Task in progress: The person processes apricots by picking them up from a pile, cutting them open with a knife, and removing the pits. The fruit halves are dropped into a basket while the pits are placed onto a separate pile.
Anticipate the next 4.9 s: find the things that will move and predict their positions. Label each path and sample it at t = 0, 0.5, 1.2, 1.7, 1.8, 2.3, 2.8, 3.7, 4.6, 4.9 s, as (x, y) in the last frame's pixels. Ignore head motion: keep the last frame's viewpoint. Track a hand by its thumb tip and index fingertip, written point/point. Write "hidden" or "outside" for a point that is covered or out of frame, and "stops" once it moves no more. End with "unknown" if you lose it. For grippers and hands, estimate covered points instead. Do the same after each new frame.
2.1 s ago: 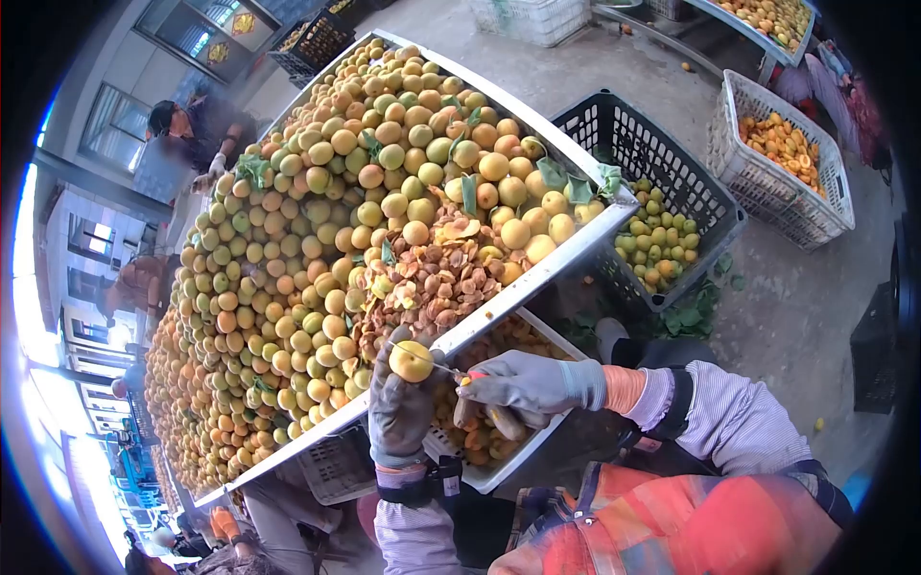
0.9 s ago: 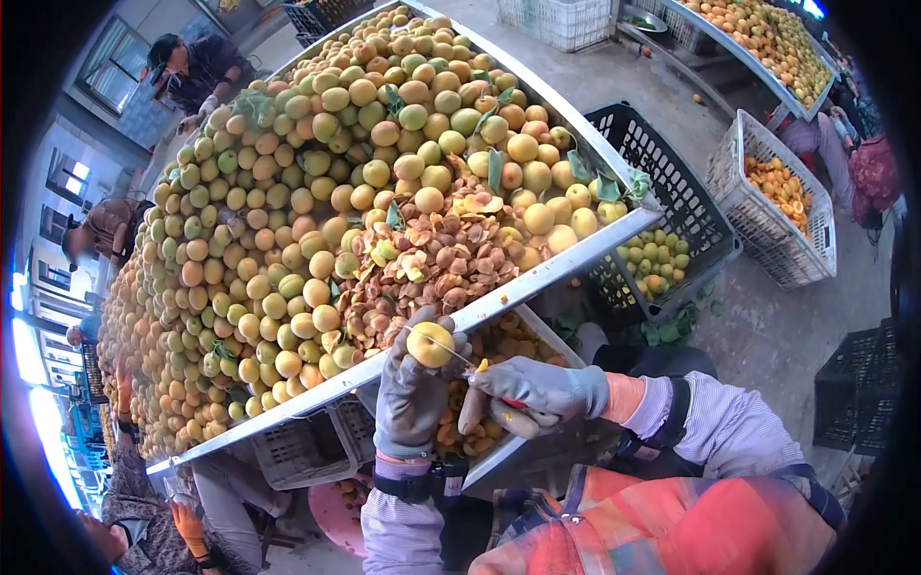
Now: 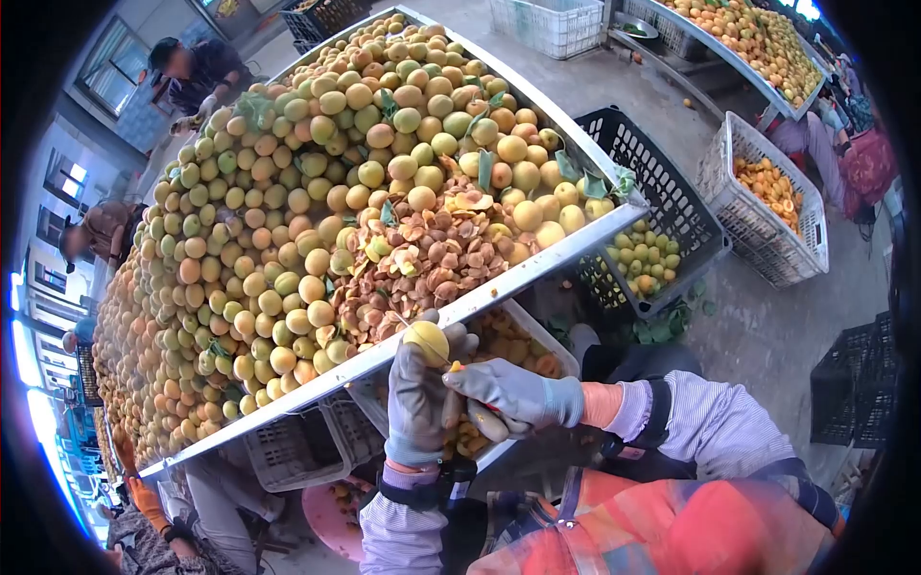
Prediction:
red-handled pitting knife: (452, 368) (453, 367) (462, 369) (461, 379) (460, 376) (457, 389) (447, 357) (378, 343) (410, 314) (473, 238)
yellow apricot: (424, 344) (428, 345) (445, 347) (445, 353) (444, 353) (428, 346) (353, 344) (387, 363) (406, 338) (417, 353)
left hand: (404, 352)/(431, 317) (416, 352)/(431, 320) (431, 346)/(454, 334) (420, 344)/(457, 339) (419, 342)/(457, 339) (401, 344)/(444, 324) (326, 346)/(358, 319) (387, 351)/(395, 327) (407, 348)/(415, 331) (407, 353)/(418, 327)
right hand: (453, 373)/(455, 423) (455, 374)/(461, 418) (460, 375)/(466, 412) (457, 386)/(466, 415) (457, 382)/(466, 415) (457, 377)/(465, 438) (418, 382)/(432, 387) (364, 375)/(384, 352) (408, 334)/(414, 336) (439, 256)/(417, 262)

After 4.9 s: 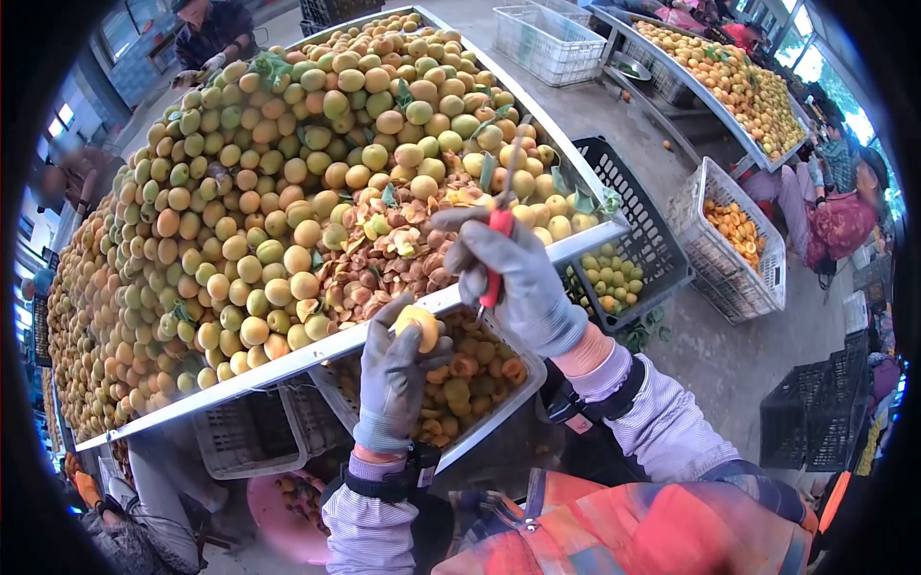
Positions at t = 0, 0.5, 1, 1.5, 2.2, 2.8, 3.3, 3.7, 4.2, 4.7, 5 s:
red-handled pitting knife: (502, 217) (523, 245) (506, 256) (503, 264) (511, 251) (510, 247) (516, 226) (563, 205) (601, 198) (524, 228) (455, 282)
yellow apricot: (416, 329) (470, 343) (474, 346) (473, 348) (463, 331) (463, 338) (442, 322) (438, 348) hidden hidden hidden
left hand: (410, 325)/(416, 305) (472, 341)/(480, 327) (474, 344)/(488, 333) (469, 343)/(482, 334) (455, 335)/(458, 302) (466, 339)/(457, 325) (441, 334)/(435, 327) (432, 377)/(448, 359) (429, 316)/(437, 304) (324, 249)/(300, 227) (310, 264)/(284, 250)
right hand: (470, 228)/(443, 233) (475, 253)/(462, 293) (466, 266)/(461, 302) (451, 279)/(454, 316) (502, 215)/(485, 248) (500, 211)/(478, 247) (489, 219)/(471, 263) (540, 191)/(517, 229) (582, 184)/(555, 213) (511, 240)/(510, 257) (457, 302)/(453, 302)

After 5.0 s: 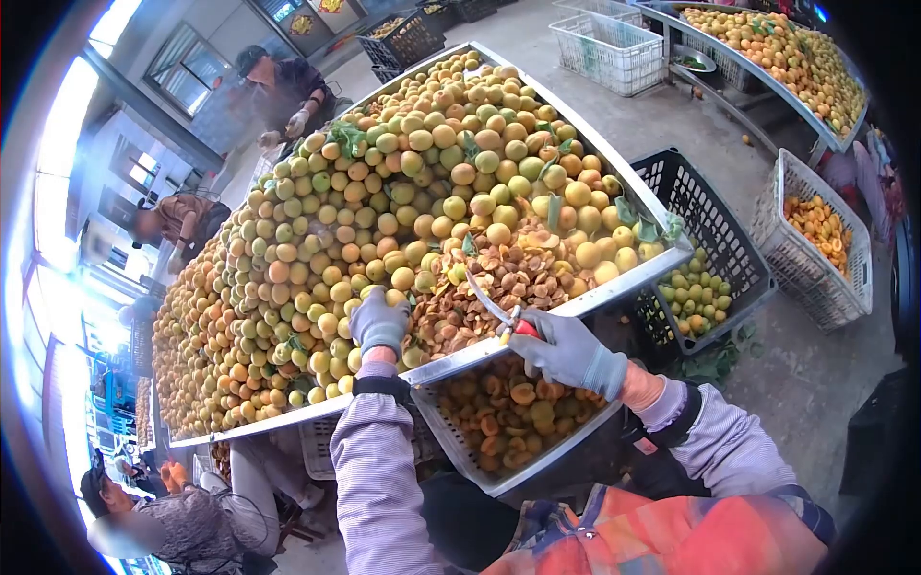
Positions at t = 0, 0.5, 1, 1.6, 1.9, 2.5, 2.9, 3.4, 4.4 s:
red-handled pitting knife: (514, 323) (519, 316) (513, 337) (504, 355) (505, 358) (497, 359) (508, 363) stops
yellow apricot: (371, 295) (377, 284) (462, 330) (466, 331) (471, 332) (474, 333) (484, 338) stops
left hand: (404, 305)/(382, 294) (378, 293)/(370, 271) (453, 346)/(447, 304) (469, 348)/(455, 305) (469, 345)/(463, 309) (482, 346)/(476, 313) (465, 342)/(496, 328) (470, 340)/(494, 330) (478, 339)/(506, 344)
right hand: (512, 342)/(514, 340) (517, 326)/(508, 343) (517, 342)/(506, 379) (510, 358)/(503, 401) (509, 360)/(501, 399) (501, 363)/(494, 389) (507, 367)/(506, 395) stops

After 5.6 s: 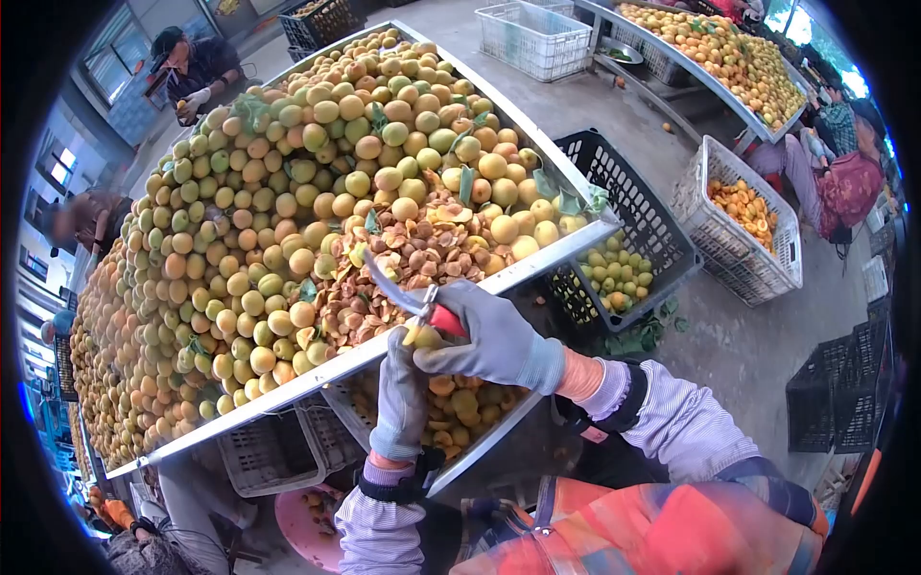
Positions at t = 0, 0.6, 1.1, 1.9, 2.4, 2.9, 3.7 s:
red-handled pitting knife: (429, 309) (422, 336) (429, 371) (454, 340) (476, 277) (467, 318) (477, 267)
yellow apricot: (426, 339) (431, 362) (405, 360) (366, 355) (446, 373) (454, 384) (462, 382)
left hand: (404, 340)/(427, 323) (419, 350)/(432, 327) (468, 382)/(456, 352) (330, 345)/(394, 337) (476, 402)/(434, 340) (488, 397)/(469, 374) (431, 349)/(476, 366)
right hand: (423, 358)/(432, 307) (423, 384)/(423, 334) (438, 396)/(429, 357) (429, 374)/(422, 356) (434, 306)/(416, 319) (410, 356)/(419, 360) (452, 268)/(458, 317)

